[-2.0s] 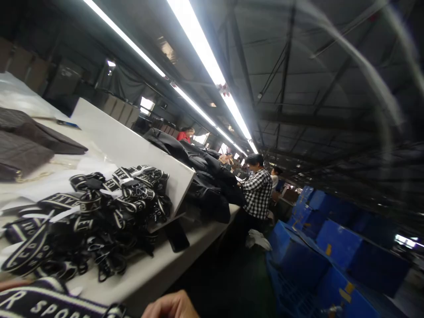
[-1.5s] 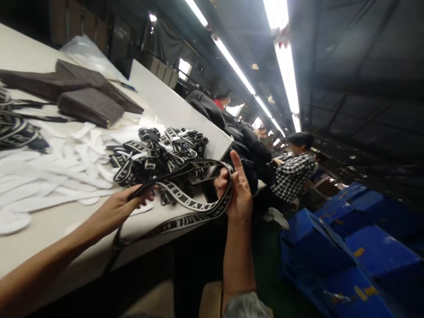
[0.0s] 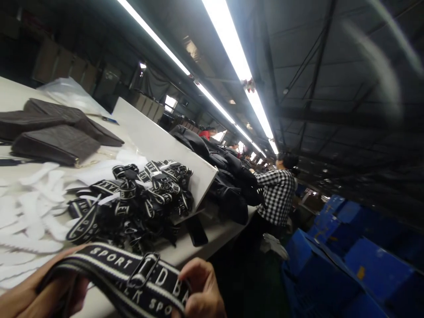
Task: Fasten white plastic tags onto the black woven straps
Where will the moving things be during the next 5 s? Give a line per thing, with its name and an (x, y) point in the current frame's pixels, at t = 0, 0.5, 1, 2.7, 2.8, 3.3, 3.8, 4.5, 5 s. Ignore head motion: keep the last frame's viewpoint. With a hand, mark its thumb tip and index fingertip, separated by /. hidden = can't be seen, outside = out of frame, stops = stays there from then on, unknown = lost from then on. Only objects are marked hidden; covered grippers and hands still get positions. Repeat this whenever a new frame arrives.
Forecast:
black woven strap with white lettering: (129, 274) (121, 281) (106, 295) (178, 312) (191, 285) (211, 243) (196, 298) (200, 266) (198, 240)
right hand: (185, 303)/(176, 273) (158, 272)/(152, 253) (100, 304)/(83, 317) outside/(171, 317) (188, 315)/(189, 307) (245, 261)/(228, 200) (240, 200)/(237, 161) (244, 175)/(241, 149) (240, 169)/(242, 141)

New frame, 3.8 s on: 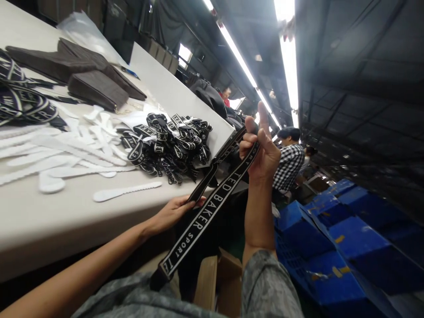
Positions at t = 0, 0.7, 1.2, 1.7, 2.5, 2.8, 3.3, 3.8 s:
black woven strap with white lettering: (219, 190) (221, 178) (222, 161) (219, 169) (167, 196) (151, 195) (147, 214) (126, 230)
left hand: (198, 202)/(204, 207) (199, 213)/(202, 222) (209, 216)/(205, 187) unknown
right hand: (260, 129)/(262, 104) (264, 119)/(265, 99) (264, 108)/(268, 89) (267, 103)/(257, 88) (178, 210)/(175, 205) (157, 212)/(156, 221) (155, 215)/(159, 211) (133, 234)/(131, 229)

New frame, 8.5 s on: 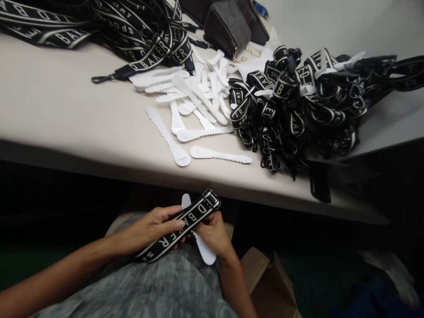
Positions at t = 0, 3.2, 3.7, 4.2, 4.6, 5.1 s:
black woven strap with white lettering: (180, 226) hidden (193, 238) (189, 239) (193, 241) (191, 242)
white serrated plastic tag: (199, 234) hidden (208, 220) (199, 219) stops

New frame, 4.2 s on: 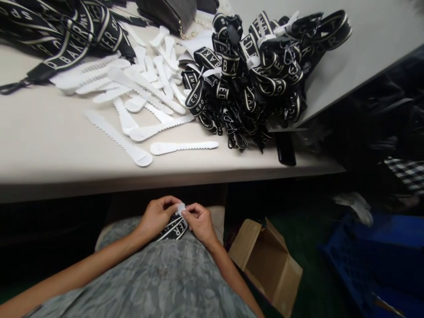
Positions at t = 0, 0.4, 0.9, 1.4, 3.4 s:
left hand: (181, 205)/(182, 208) (182, 206)/(183, 211) (179, 205)/(182, 211) (181, 204)/(185, 199) (14, 132)/(41, 132)
right hand: (182, 211)/(185, 214) (181, 212)/(187, 214) (182, 210)/(182, 213) (183, 208)/(183, 210) outside

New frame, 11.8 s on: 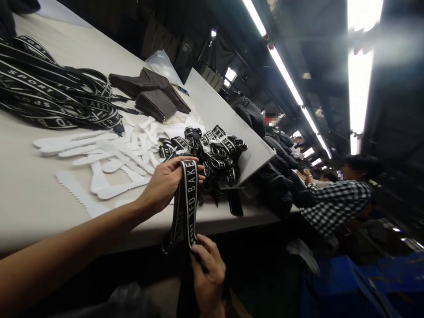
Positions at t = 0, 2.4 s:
black woven strap with white lettering: (187, 201) (227, 211)
right hand: (198, 256)/(196, 248) (236, 233)/(214, 232)

